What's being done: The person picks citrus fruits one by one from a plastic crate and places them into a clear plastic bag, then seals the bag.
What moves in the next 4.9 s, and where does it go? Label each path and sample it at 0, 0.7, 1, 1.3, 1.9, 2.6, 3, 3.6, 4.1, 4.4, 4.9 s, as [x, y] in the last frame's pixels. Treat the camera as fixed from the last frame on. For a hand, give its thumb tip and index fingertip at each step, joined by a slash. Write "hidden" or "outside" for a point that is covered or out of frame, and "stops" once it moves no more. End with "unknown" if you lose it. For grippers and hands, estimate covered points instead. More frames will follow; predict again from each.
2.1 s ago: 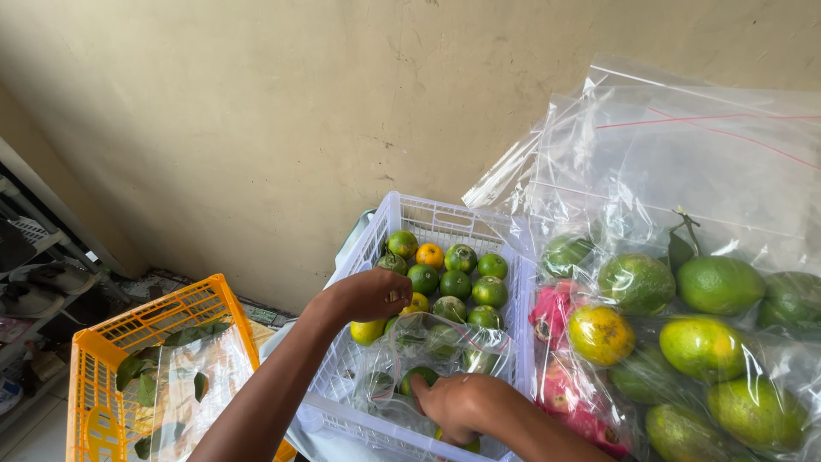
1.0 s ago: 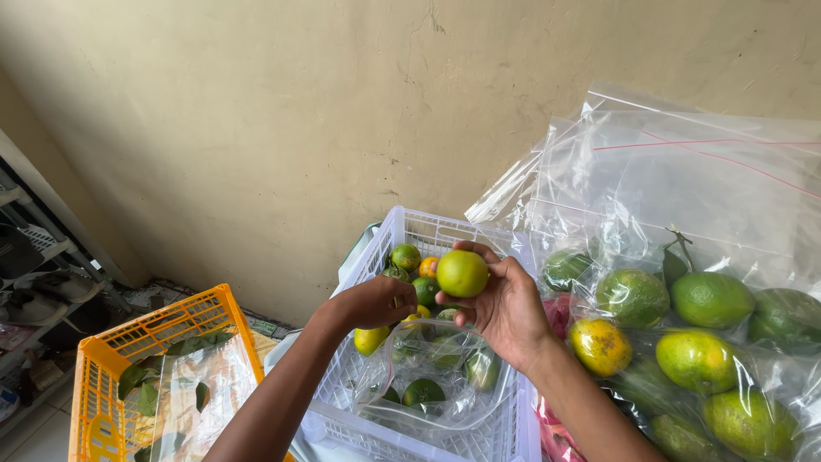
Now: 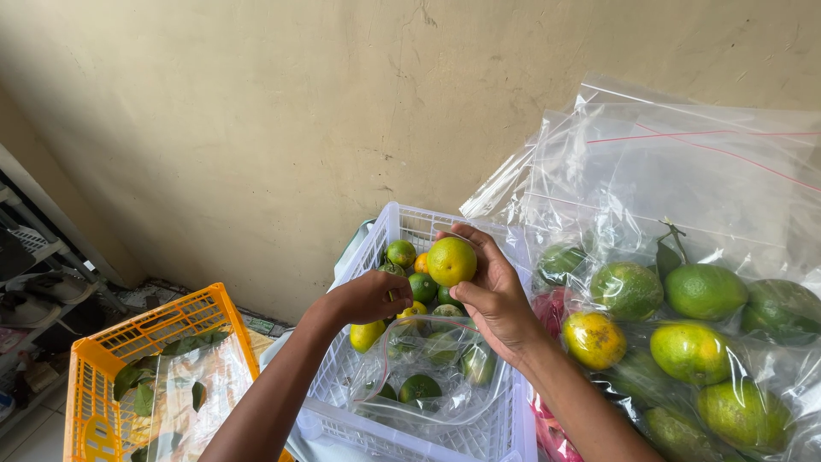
yellow-green citrus fruit: [452, 262] [462, 255] [464, 260] [443, 287] [433, 365] [450, 379] [449, 383] [453, 397] [462, 395] stops
clear plastic zip bag: [428, 372] [428, 371] [428, 372] [428, 373] [428, 370] [429, 376] [429, 376] [425, 381] [425, 372] [422, 366] [428, 353]
left hand: [409, 306]/[415, 302] [409, 305]/[414, 302] [410, 304]/[414, 302] [425, 297]/[417, 306] [429, 316]/[417, 324] [425, 322]/[419, 323] [426, 324]/[418, 324] [418, 339]/[420, 333] [413, 305]/[419, 309] [409, 297]/[416, 301] [413, 287]/[417, 294]
right hand: [451, 296]/[455, 226] [486, 235]/[445, 261] [488, 237]/[441, 268] [463, 255]/[429, 275] [440, 397]/[418, 349] [477, 375]/[435, 370] [461, 408]/[437, 374] [482, 418]/[446, 378] [459, 350]/[449, 325] [514, 336]/[481, 310] [496, 277]/[484, 278]

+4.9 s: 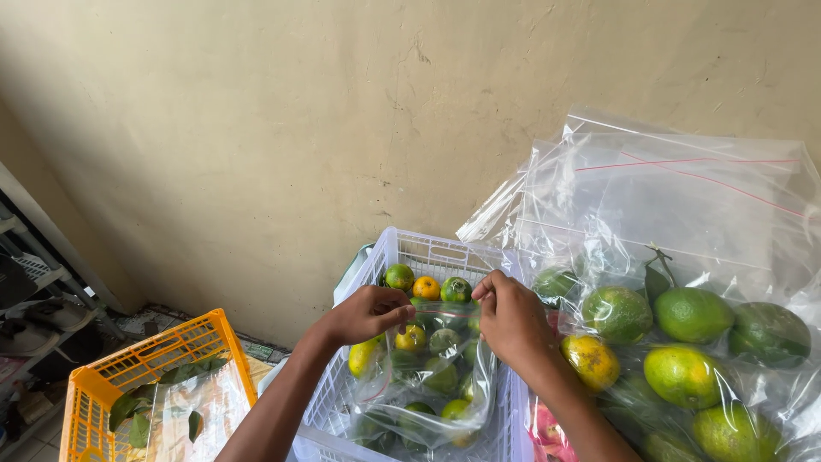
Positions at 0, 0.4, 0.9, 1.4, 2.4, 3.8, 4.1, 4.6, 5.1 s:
clear plastic zip bag: [427, 379] [427, 382] [422, 381] [417, 375] [418, 373] [407, 379] [407, 387] [417, 386] [419, 386]
left hand: [411, 312]/[415, 319] [409, 312]/[413, 318] [396, 292]/[404, 301] [385, 269]/[379, 285] [348, 368]/[339, 377] [338, 344]/[306, 360] [372, 347]/[345, 358] [395, 345]/[376, 350] [394, 347]/[382, 346]
right hand: [492, 302]/[481, 303] [480, 311]/[486, 311] [450, 330]/[471, 349] [480, 314]/[466, 307] [480, 305]/[474, 305] [411, 323]/[418, 291] [395, 352]/[391, 324] [401, 348]/[397, 328] [403, 346]/[405, 332]

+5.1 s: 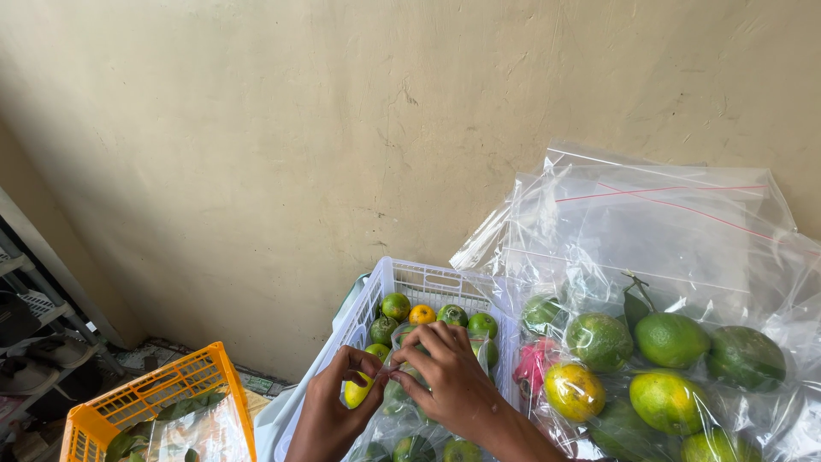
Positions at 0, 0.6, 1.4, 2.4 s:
left hand: [385, 378]/[374, 377] [388, 382]/[367, 385] [378, 385]/[365, 385] [379, 386]/[354, 384]

